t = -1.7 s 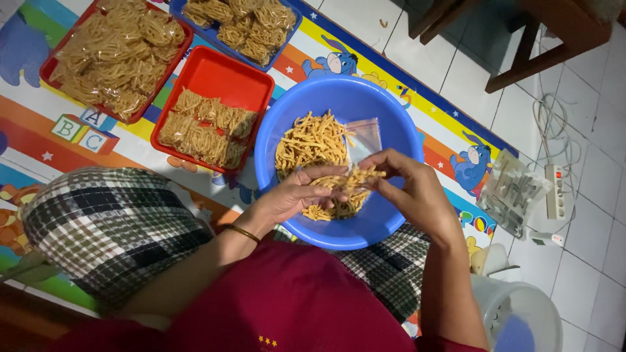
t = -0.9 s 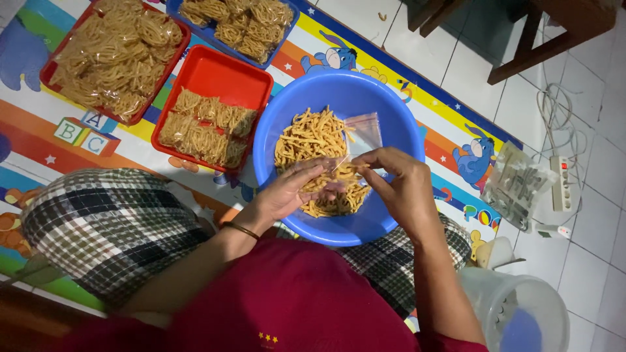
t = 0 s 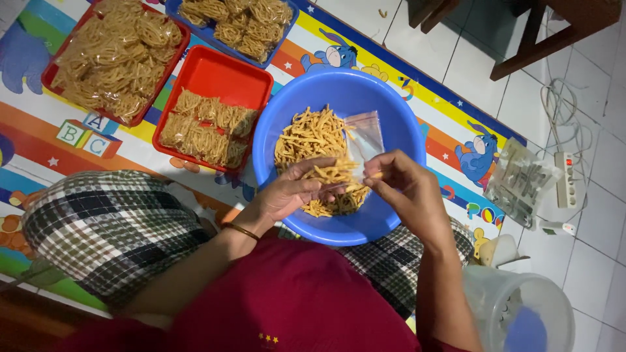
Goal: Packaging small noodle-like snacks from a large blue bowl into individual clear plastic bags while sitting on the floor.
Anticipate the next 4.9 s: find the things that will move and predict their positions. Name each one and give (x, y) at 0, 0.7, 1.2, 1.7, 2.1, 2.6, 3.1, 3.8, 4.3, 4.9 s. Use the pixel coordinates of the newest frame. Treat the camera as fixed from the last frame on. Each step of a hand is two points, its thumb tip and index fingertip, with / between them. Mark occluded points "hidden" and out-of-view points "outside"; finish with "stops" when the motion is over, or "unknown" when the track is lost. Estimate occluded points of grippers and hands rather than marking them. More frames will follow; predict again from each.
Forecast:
clear plastic bag of snack sticks: (335, 176) (327, 180) (321, 183) (326, 163) (316, 161) (316, 159) (320, 159) (323, 164) (330, 172) (328, 169)
handful of yellow snack sticks: hidden hidden hidden hidden hidden hidden (339, 207) (379, 195) (374, 170) (366, 163)
left hand: (318, 185)/(333, 160) (328, 198)/(340, 168) (330, 194)/(339, 171) (312, 154)/(323, 148) (305, 159)/(314, 151) (311, 154)/(321, 145) (313, 155)/(321, 149) (321, 181)/(322, 156) (325, 188)/(329, 161) (325, 183)/(328, 158)
right hand: (367, 184)/(369, 167) (349, 170)/(371, 153) (340, 178)/(349, 169) (360, 164)/(367, 134) (344, 207)/(354, 196) (333, 216)/(340, 197) (335, 220)/(333, 207) (376, 210)/(369, 200) (373, 178)/(370, 156) (375, 171)/(375, 155)

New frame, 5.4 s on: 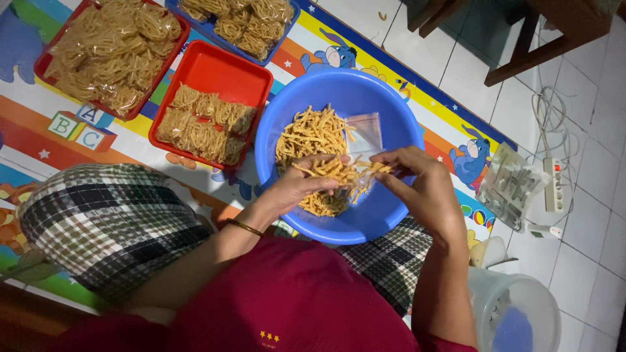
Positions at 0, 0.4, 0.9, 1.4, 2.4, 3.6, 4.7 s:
left hand: (332, 185)/(338, 160) (330, 184)/(334, 161) (328, 163)/(340, 158) (331, 159)/(334, 144) (321, 161)/(342, 140) (316, 154)/(333, 142) (329, 171)/(341, 158)
right hand: (376, 178)/(376, 163) (372, 174)/(369, 163) (363, 176)/(363, 170) (368, 161)/(371, 161) (363, 179)/(367, 179) (364, 180)/(356, 173) (367, 182)/(370, 165)

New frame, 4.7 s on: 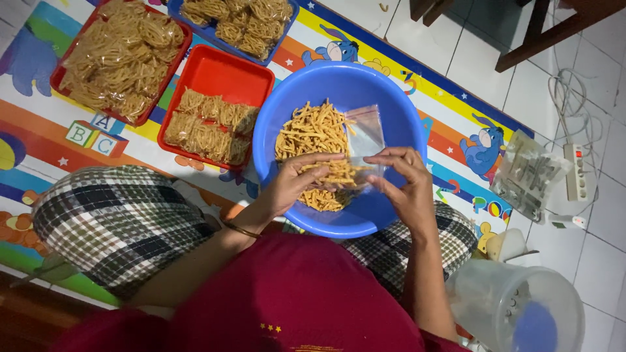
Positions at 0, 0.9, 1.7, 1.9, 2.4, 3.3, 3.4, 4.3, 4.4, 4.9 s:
clear plastic bag of snack sticks: (337, 173) (342, 171) (334, 175) (333, 166) (323, 142) (327, 166) (328, 163) (324, 161) (322, 165) (317, 149)
yellow snack stick: hidden hidden hidden hidden hidden (372, 168) (387, 169) hidden hidden hidden
left hand: (326, 168)/(338, 154) (328, 178)/(338, 154) (331, 182)/(341, 157) (324, 173)/(335, 150) (312, 151)/(318, 129) (325, 182)/(332, 149) (320, 181)/(328, 148) (321, 167)/(327, 144) (323, 171)/(331, 146) (308, 149)/(315, 128)
right hand: (365, 178)/(367, 161) (394, 164)/(404, 159) (356, 174)/(360, 145) (367, 173)/(360, 148) (326, 208)/(322, 204) (385, 167)/(398, 152) (397, 167)/(410, 151) (356, 177)/(352, 166) (341, 182)/(338, 175) (351, 185)/(349, 170)

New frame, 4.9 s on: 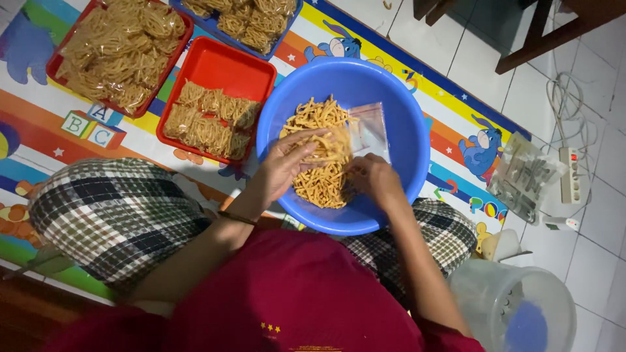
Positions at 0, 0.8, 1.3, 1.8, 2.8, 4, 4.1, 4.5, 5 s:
clear plastic bag of snack sticks: (324, 147) (335, 155) (331, 161) (327, 160) (321, 148) (326, 162) (325, 161) (318, 141) (319, 139)
yellow snack stick: hidden (395, 146) (348, 150) hidden hidden hidden hidden hidden hidden
left hand: (315, 146)/(323, 126) (325, 161)/(332, 137) (332, 171)/(339, 145) (331, 165)/(337, 140) (322, 159)/(325, 131) (332, 171)/(338, 144) (330, 170)/(335, 145) (317, 150)/(319, 124) (319, 150)/(321, 123)
right hand: (353, 183)/(351, 169) (408, 151)/(411, 142) (356, 151)/(371, 138) (347, 148)/(362, 132) (345, 175)/(354, 170) (343, 157)/(351, 151) (343, 156)/(346, 152) (502, 226)/(488, 244) unknown

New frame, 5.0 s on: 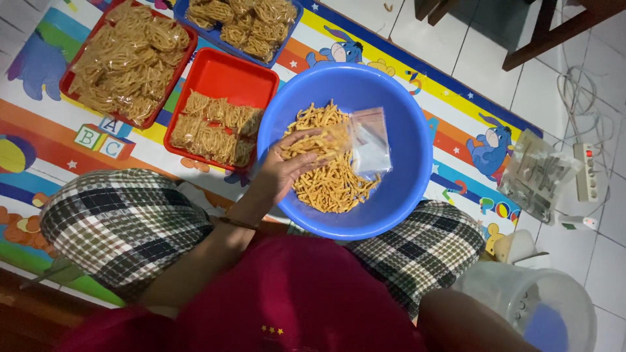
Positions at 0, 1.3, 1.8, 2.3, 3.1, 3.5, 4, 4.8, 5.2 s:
clear plastic bag of snack sticks: (317, 145) (316, 136) (315, 135) (294, 123) (302, 127) (319, 136) (318, 147) (315, 147) (323, 156)
left hand: (317, 155)/(319, 129) (312, 148)/(313, 121) (310, 147)/(311, 121) (287, 133)/(279, 111) (294, 136)/(294, 108) (308, 148)/(312, 122) (315, 153)/(320, 128) (318, 155)/(320, 125) (304, 143)/(335, 132)

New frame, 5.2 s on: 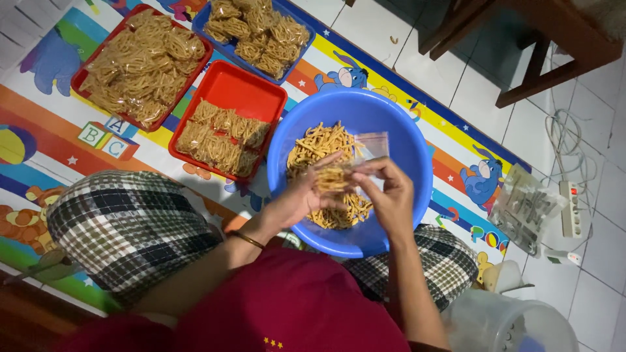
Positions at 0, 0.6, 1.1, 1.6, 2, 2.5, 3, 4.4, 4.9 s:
clear plastic bag of snack sticks: (333, 179) (333, 172) (335, 171) (336, 175) (336, 177) (332, 182) (329, 183) (320, 149) (328, 156)
yellow snack stick: hidden hidden hidden hidden hidden hidden hidden (371, 137) (368, 153)
left hand: (316, 165)/(344, 157) (326, 178)/(329, 147) (332, 186)/(334, 156) (333, 186)/(338, 159) (332, 184)/(338, 158) (330, 181)/(342, 161) (310, 157)/(334, 147) (320, 170)/(318, 133) (325, 173)/(324, 138)
right hand: (352, 178)/(359, 173) (363, 192)/(372, 179) (360, 192)/(368, 170) (353, 197)/(364, 168) (356, 194)/(365, 169) (351, 198)/(352, 179) (362, 188)/(354, 176) (381, 150)/(387, 144) (375, 160)/(379, 152)

